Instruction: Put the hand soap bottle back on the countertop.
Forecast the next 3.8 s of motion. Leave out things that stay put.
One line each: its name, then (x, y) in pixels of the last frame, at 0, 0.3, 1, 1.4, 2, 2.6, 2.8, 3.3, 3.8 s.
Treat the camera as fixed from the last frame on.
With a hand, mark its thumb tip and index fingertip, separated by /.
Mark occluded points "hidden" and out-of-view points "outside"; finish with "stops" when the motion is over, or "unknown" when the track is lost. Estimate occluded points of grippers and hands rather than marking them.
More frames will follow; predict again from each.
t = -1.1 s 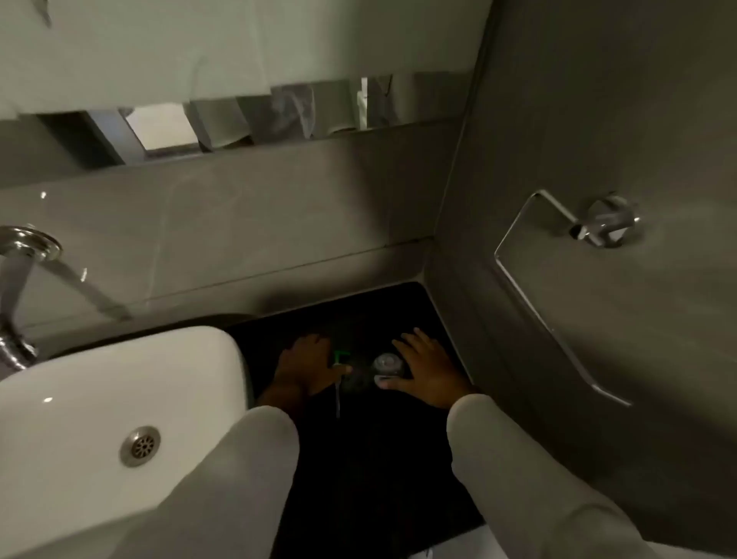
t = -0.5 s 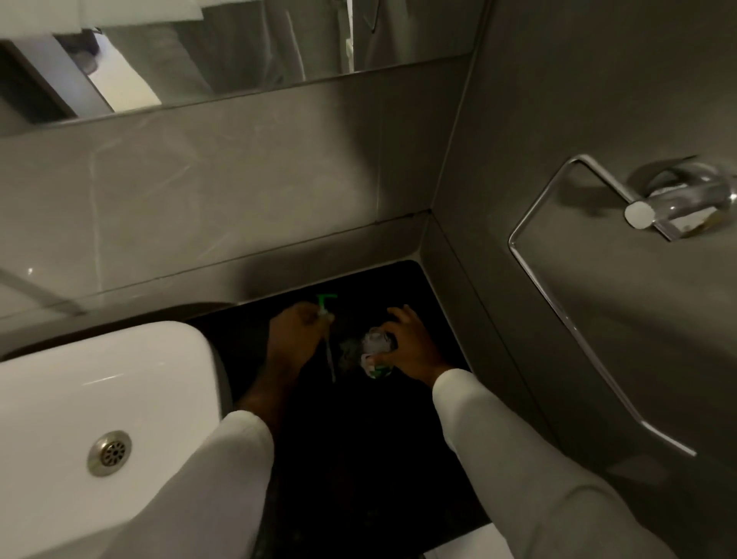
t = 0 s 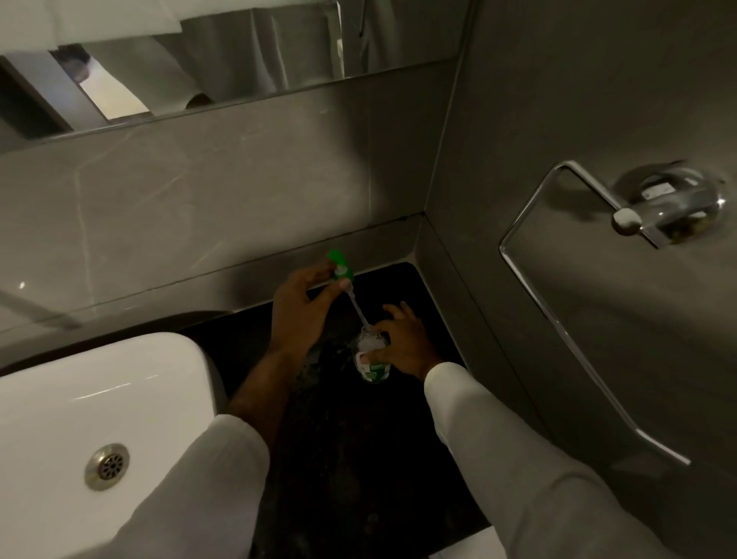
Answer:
green soap pump with tube: (343, 275) (363, 315) (372, 322) (374, 328) (367, 327) (367, 329) (363, 329) (367, 328) hidden
clear hand soap bottle: (372, 356) (372, 356) (376, 360) (376, 360) (374, 360) (374, 361) (373, 361) (375, 362) (382, 369)
left hand: (346, 285)/(338, 268) (363, 328)/(362, 313) (380, 342)/(355, 302) (378, 342)/(363, 303) (373, 343)/(359, 311) (378, 349)/(371, 315) (368, 335)/(364, 317) (374, 330)/(365, 322) (392, 356)/(377, 357)
right hand: (363, 359)/(371, 333) (360, 359)/(369, 339) (365, 356)/(374, 339) (365, 358)/(373, 335) (364, 357)/(373, 344) (365, 359)/(369, 339) (365, 360)/(370, 343) (363, 364)/(370, 348) (365, 384)/(372, 363)

